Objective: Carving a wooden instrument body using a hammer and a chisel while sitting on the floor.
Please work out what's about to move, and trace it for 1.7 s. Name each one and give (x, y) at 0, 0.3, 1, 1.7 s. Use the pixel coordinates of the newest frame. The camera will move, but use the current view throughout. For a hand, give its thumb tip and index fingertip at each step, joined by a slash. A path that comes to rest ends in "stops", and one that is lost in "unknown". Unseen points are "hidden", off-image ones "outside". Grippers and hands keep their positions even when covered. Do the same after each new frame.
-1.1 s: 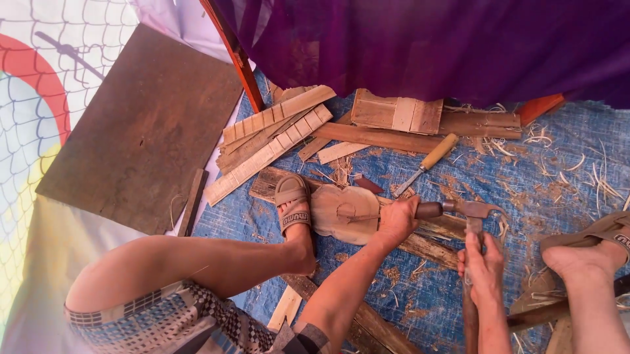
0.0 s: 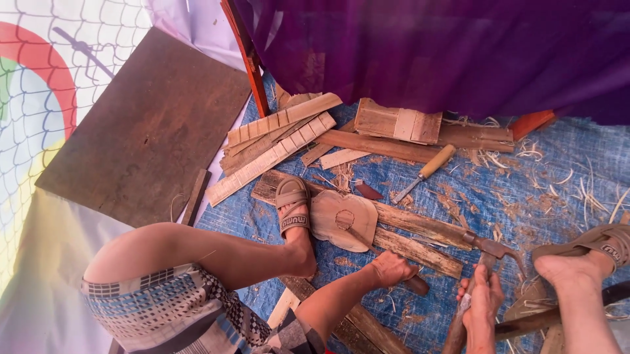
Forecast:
claw hammer with wooden handle: (477, 277) (475, 283) (427, 252) (430, 252)
chisel with dark wooden handle: (390, 263) (367, 229) (373, 206) (367, 208)
guitar-shaped wooden instrument body: (344, 219) (321, 198) stops
left hand: (405, 273)/(409, 270) (385, 237)/(389, 233) (385, 211)/(387, 202) (379, 208)/(382, 202)
right hand: (480, 265)/(476, 265) (479, 267)/(472, 266) (432, 236)/(425, 235) (447, 234)/(443, 234)

